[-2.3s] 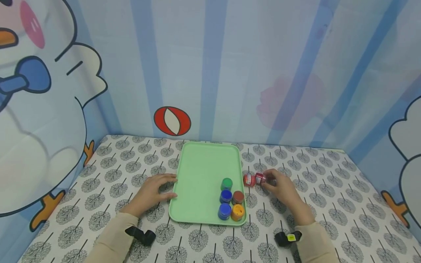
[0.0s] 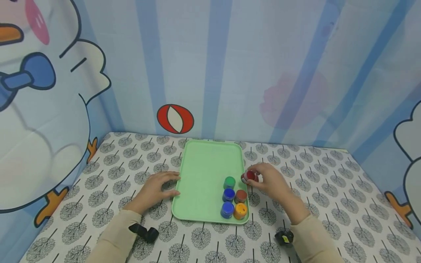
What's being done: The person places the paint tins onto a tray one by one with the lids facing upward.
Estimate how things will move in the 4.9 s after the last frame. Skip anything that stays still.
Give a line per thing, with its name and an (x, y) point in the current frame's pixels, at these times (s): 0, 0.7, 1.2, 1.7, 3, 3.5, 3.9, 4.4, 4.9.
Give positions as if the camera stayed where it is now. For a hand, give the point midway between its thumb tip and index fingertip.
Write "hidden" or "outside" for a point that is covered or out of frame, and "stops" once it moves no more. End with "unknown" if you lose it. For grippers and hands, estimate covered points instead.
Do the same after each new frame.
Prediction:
dark red paint tin: (249, 177) (243, 181) (241, 183) stops
right hand: (244, 173) (238, 179) (237, 179) (237, 177) (252, 174) (250, 176) (250, 177) (251, 176) (250, 173)

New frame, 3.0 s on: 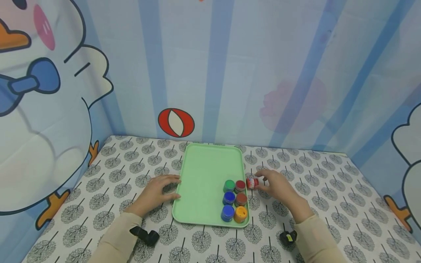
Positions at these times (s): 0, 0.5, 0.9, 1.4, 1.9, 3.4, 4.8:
bright red paint tin: (253, 183) (252, 182) (253, 183) (253, 182) (256, 180) (242, 176) (239, 177)
right hand: (252, 177) (250, 179) (250, 181) (251, 180) (250, 176) (237, 173) (235, 172)

